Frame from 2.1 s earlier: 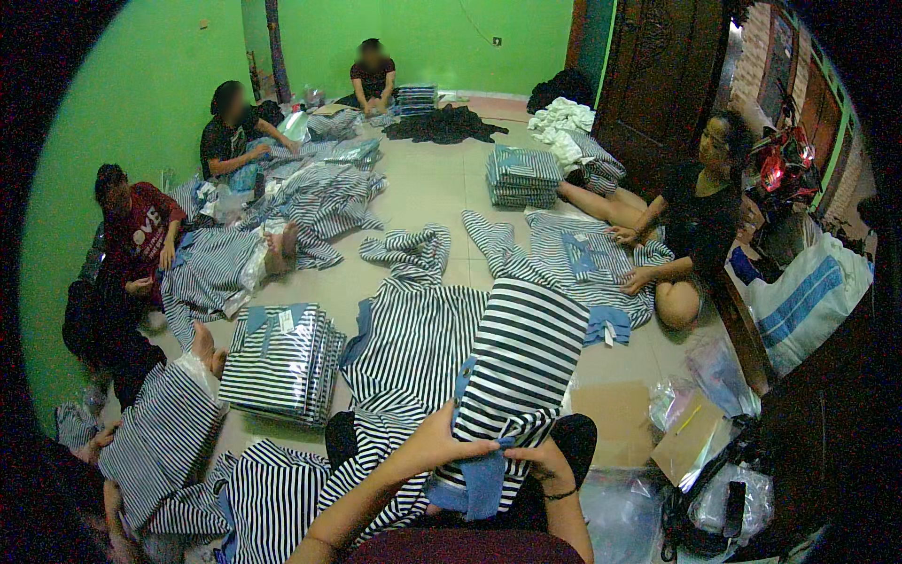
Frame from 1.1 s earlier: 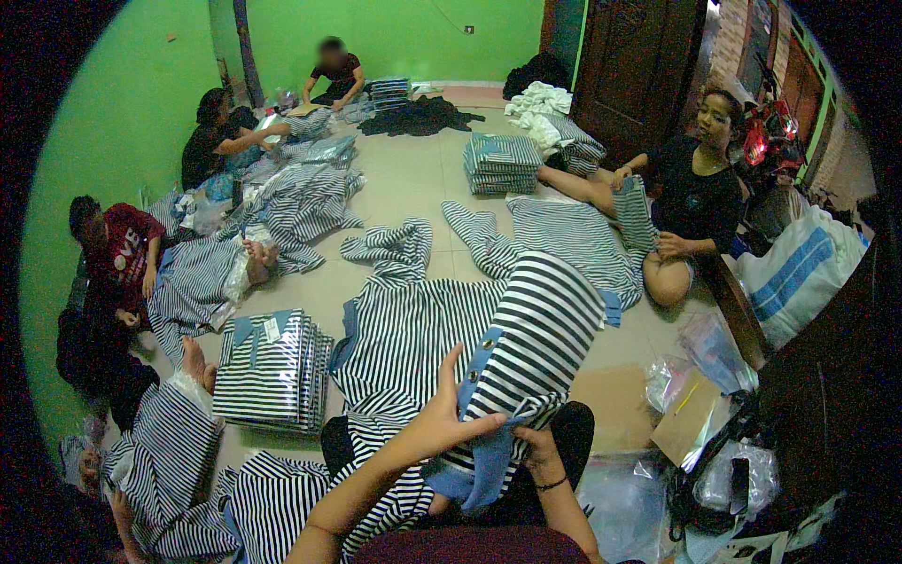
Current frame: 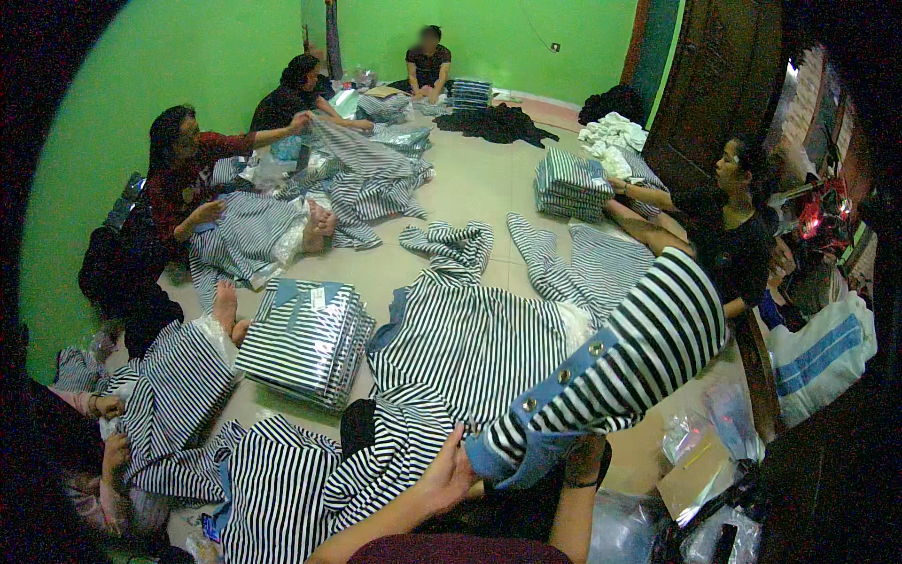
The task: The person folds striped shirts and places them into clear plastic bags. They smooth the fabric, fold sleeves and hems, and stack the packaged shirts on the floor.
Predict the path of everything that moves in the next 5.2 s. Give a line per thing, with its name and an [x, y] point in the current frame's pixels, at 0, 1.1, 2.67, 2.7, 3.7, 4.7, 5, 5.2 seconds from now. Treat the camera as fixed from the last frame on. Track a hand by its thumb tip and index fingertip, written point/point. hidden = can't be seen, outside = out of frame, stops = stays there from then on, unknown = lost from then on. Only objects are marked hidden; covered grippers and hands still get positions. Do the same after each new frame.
folded striped shirt with blue collar: [606, 369] [519, 395] [482, 416] [485, 416] [559, 438] [509, 429] [524, 428] [507, 435]
clear plastic bag: hidden hidden [622, 447] [616, 414] [434, 360] [436, 344] [441, 352] [446, 352]
left hand: [464, 432]/[500, 446] [459, 402]/[477, 405] [601, 412]/[596, 409] [590, 382]/[583, 379] [419, 347]/[414, 331] [490, 374]/[487, 362] [484, 400]/[481, 394] [480, 392]/[479, 392]
right hand: [593, 429]/[584, 415] [520, 439]/[518, 422] [478, 447]/[483, 432] [480, 446]/[487, 429] [554, 463]/[575, 446] [516, 448]/[526, 439] [527, 442]/[543, 443] [518, 454]/[523, 443]

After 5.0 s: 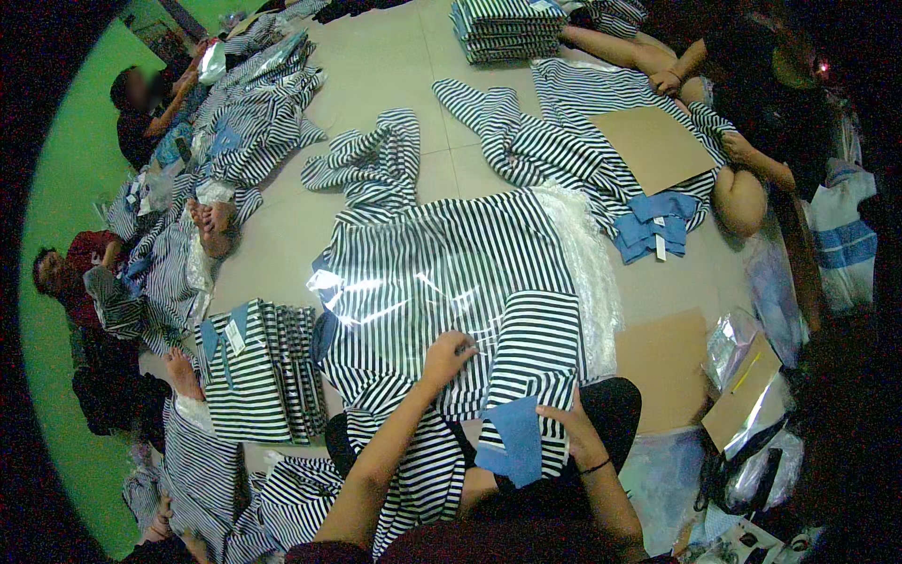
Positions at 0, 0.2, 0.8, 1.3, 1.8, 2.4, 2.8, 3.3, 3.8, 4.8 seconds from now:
folded striped shirt with blue collar: [533, 381] [513, 401] [496, 418] [475, 398] [517, 405] [501, 390] [501, 314] [495, 309] [487, 314] [496, 301]
clear plastic bag: [402, 310] [410, 305] [468, 309] [483, 385] [533, 271] [512, 328] [500, 265] [495, 275] [482, 283] [475, 293]
left hand: [475, 352]/[470, 344] [468, 341]/[468, 337] [478, 358]/[476, 351] [486, 476]/[495, 474] [465, 471]/[448, 406] [464, 396]/[467, 383] [455, 342]/[462, 322] [460, 347]/[471, 349] [476, 347]/[489, 345] [473, 341]/[479, 343]
right hand: [538, 412]/[563, 383] [530, 434]/[537, 396] [521, 445]/[506, 404] [494, 451]/[505, 392] [525, 475]/[538, 406] [506, 427]/[502, 403] [511, 366]/[519, 324] [501, 344]/[532, 311] [484, 355]/[520, 302] [505, 332]/[510, 287]

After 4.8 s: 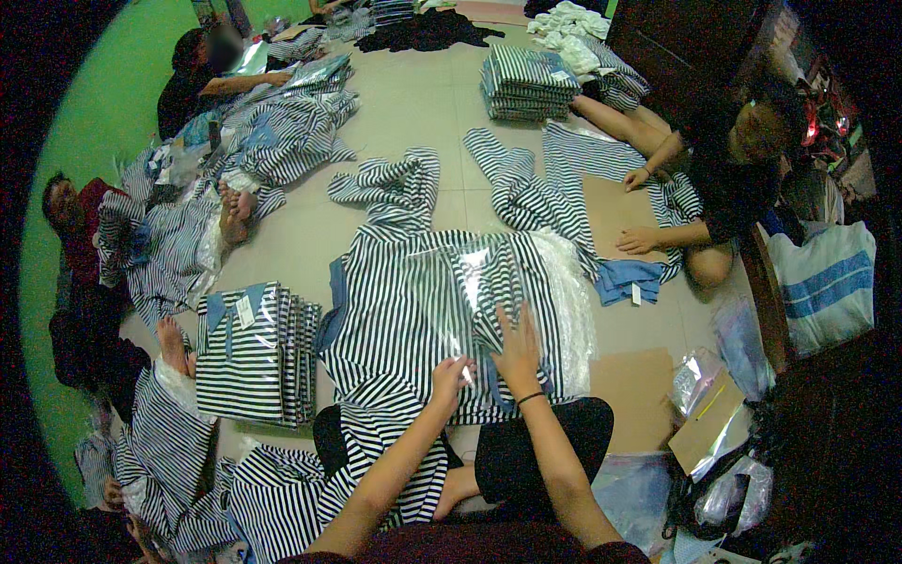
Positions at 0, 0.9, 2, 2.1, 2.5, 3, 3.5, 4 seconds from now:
folded striped shirt with blue collar: [489, 321] [476, 332] [478, 311] [479, 304] [507, 343] [498, 253] [481, 295] [481, 295]
clear plastic bag: [472, 313] [473, 325] [478, 306] [479, 300] [507, 339] [498, 253] [481, 295] [481, 295]
left hand: [464, 356]/[468, 360] [457, 369]/[441, 365] [424, 351]/[424, 359] [417, 330]/[417, 342] [311, 209]/[334, 208] [371, 265]/[378, 271] [458, 359]/[459, 351] [462, 368]/[455, 370]
right hand: [494, 350]/[504, 309] [522, 324]/[538, 297] [540, 338]/[536, 340] [546, 317]/[541, 320] [699, 280]/[689, 268] [626, 286]/[615, 277] [495, 386]/[493, 374] [492, 366]/[489, 343]

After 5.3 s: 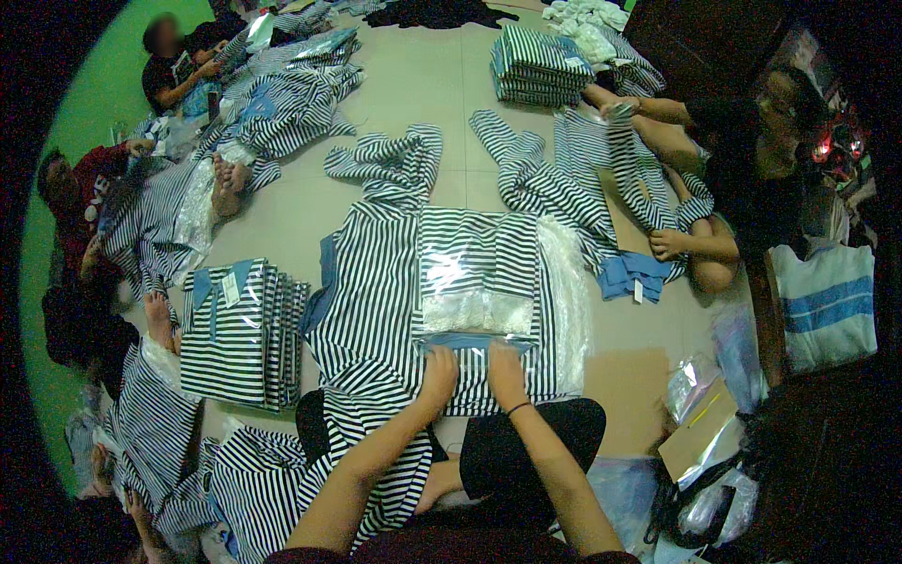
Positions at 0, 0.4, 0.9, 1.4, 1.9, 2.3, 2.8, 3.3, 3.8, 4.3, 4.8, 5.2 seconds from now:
left hand: [446, 362]/[442, 350] [468, 387]/[468, 365] [467, 386]/[468, 369] [452, 357]/[446, 335] [479, 364]/[464, 336] [478, 365]/[463, 339] [478, 374]/[468, 346] [477, 386]/[474, 360] [479, 382]/[475, 357] [418, 345]/[407, 339] [423, 330]/[409, 329] [411, 348]/[410, 360]
right hand: [495, 360]/[494, 344] [471, 354]/[474, 333] [462, 350]/[470, 332] [467, 338]/[469, 310] [477, 323]/[472, 316] [471, 329]/[477, 307] [478, 331]/[477, 309] [476, 333]/[475, 312] [478, 333]/[475, 307] [470, 381]/[477, 365] [494, 339]/[509, 311] [471, 351]/[466, 334]

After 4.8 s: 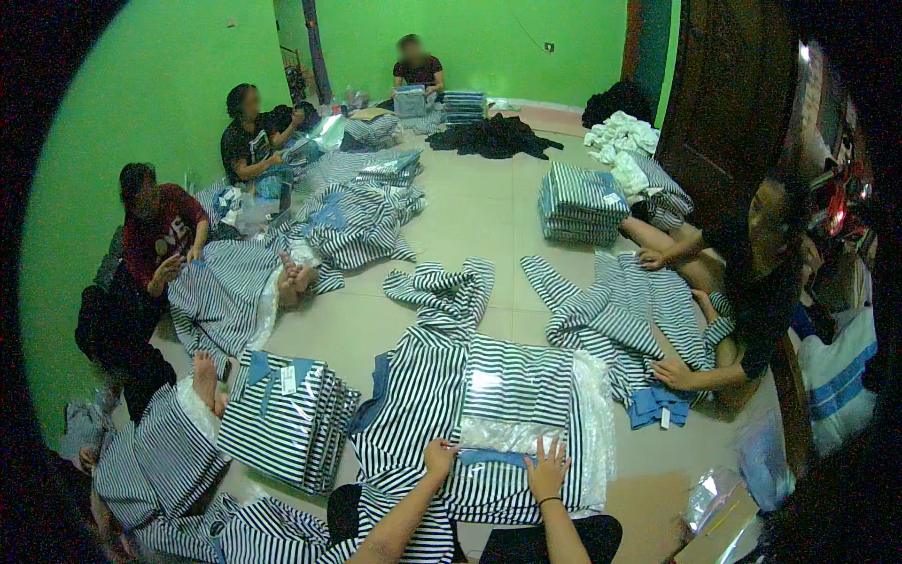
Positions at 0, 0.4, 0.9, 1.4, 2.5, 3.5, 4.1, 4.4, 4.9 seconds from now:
left hand: [460, 448]/[446, 445] [446, 462]/[443, 473] [445, 466]/[448, 472] [440, 467]/[439, 468] [439, 461]/[442, 453] [437, 459]/[438, 456] [442, 436]/[438, 441] [447, 434]/[439, 436] [464, 451]/[460, 439]
right hand: [524, 461]/[541, 437] [502, 470]/[499, 455] [451, 475]/[453, 474] [447, 472]/[449, 472] [577, 478]/[575, 472] [559, 479]/[561, 472] [564, 458]/[569, 460] [553, 453]/[566, 451] [472, 461]/[487, 445]

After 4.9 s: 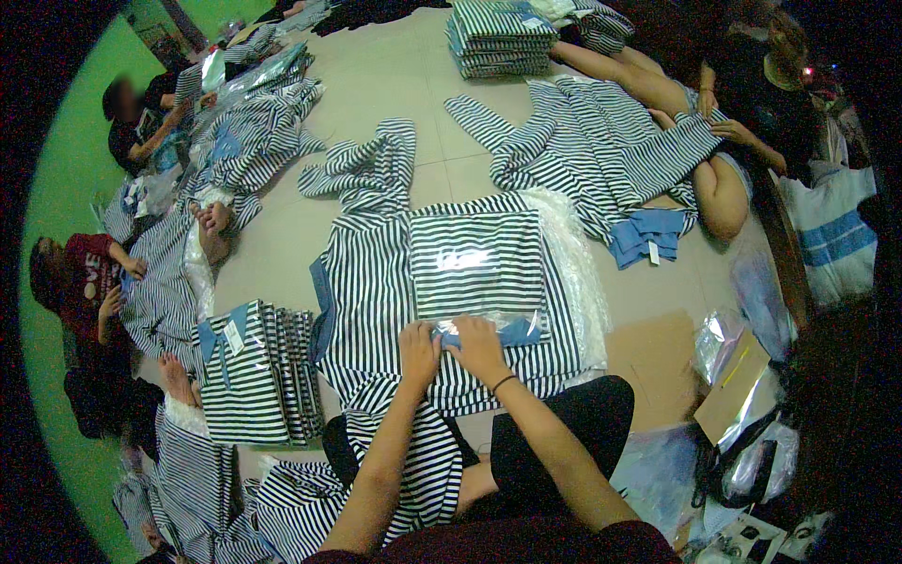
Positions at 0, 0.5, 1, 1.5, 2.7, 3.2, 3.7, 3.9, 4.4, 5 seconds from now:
folded striped shirt with blue collar: [479, 276] [478, 279] [472, 277] [460, 323] [468, 322] [476, 343] [447, 396] [159, 338] [239, 379] [242, 372]
clear plastic bag: [479, 276] [478, 279] [472, 277] [460, 323] [468, 322] [476, 343] [447, 396] [159, 338] [239, 379] [242, 372]
left hand: [438, 336]/[429, 324] [438, 355]/[423, 316] [394, 291]/[338, 263] [456, 322]/[452, 295] [452, 298]/[438, 274] [448, 330]/[434, 316] [419, 437]/[396, 408] [257, 455]/[249, 445] [213, 428]/[203, 427] [236, 365]/[219, 349]
right hand: [448, 346]/[459, 323] [506, 352]/[543, 307] [567, 287]/[568, 263] [476, 327]/[485, 297] [491, 307]/[498, 279] [511, 340]/[514, 322] [466, 396]/[475, 355] [260, 420]/[216, 392] [297, 399]/[270, 414] [246, 378]/[233, 351]

